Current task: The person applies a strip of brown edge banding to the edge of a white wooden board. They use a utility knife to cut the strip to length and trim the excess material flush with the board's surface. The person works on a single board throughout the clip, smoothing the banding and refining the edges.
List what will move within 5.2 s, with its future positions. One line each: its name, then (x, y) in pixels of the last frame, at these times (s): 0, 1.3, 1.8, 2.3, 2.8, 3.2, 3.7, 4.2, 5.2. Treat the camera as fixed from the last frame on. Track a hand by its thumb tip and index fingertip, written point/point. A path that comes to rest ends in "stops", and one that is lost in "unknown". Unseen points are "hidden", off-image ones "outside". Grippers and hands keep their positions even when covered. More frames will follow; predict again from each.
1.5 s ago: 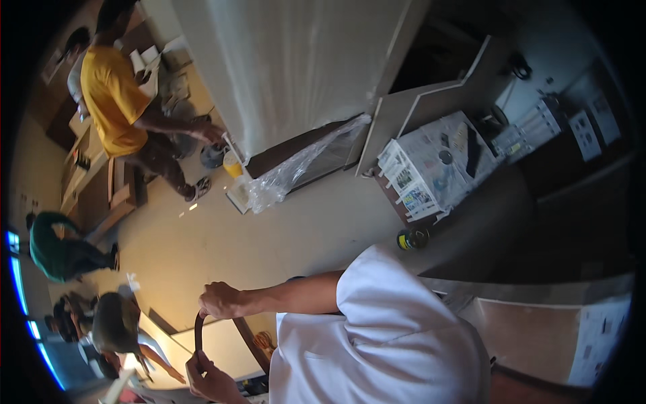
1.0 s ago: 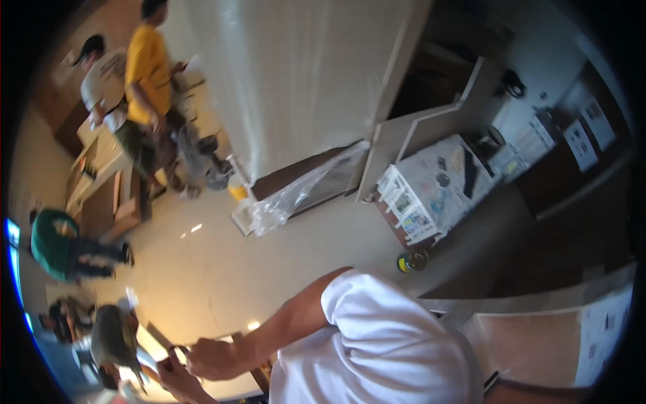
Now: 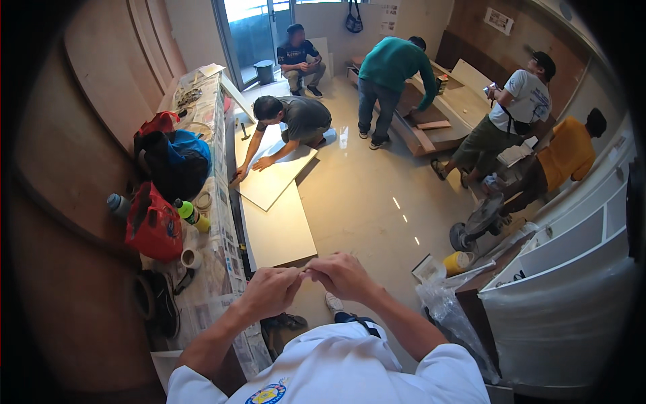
brown edge banding strip: (306, 271) (271, 246) (256, 260) (248, 272) (256, 284) (252, 292) (257, 284) stops
left hand: (303, 280)/(293, 285) (254, 246)/(251, 235) (228, 247)/(230, 235) (232, 257)/(224, 246) (255, 292)/(257, 289) (246, 290)/(259, 293) (252, 289)/(267, 298) (246, 286)/(262, 287) (247, 291)/(248, 293)
right hand: (309, 275)/(313, 274) (307, 251)/(297, 248) (269, 268)/(267, 278) (261, 280)/(265, 291) (261, 283)/(251, 269) (263, 291)/(260, 283) (263, 281)/(259, 271) stops

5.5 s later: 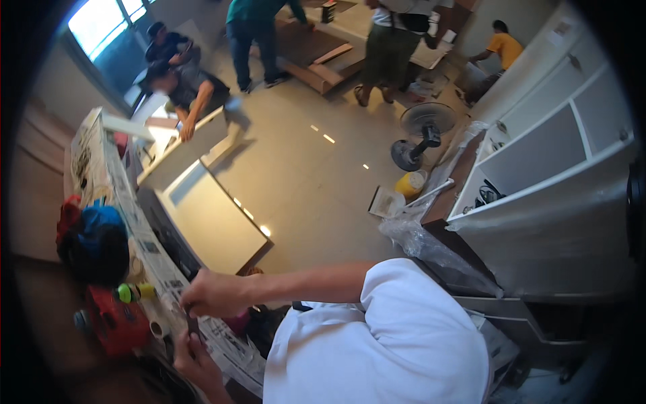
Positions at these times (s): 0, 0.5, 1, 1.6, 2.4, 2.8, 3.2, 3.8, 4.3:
brown edge banding strip: (192, 323) (184, 294) (204, 306) (189, 344) (220, 374) (175, 349) (182, 347) (141, 322) (142, 342)
left hand: (190, 336)/(190, 331) (188, 300)/(197, 297) (211, 315)/(219, 316) (210, 357)/(218, 355) (223, 367)/(232, 365) (196, 370)/(206, 369) (193, 342)/(202, 345) (147, 355)/(160, 360) (150, 362)/(150, 362)
right hand: (197, 315)/(188, 307) (178, 283)/(169, 277) (188, 284)/(184, 281) (180, 345)/(161, 329) (221, 379)/(209, 392) (163, 342)/(157, 335) (176, 342)/(162, 359) (133, 313)/(131, 316) (141, 334)/(135, 324)

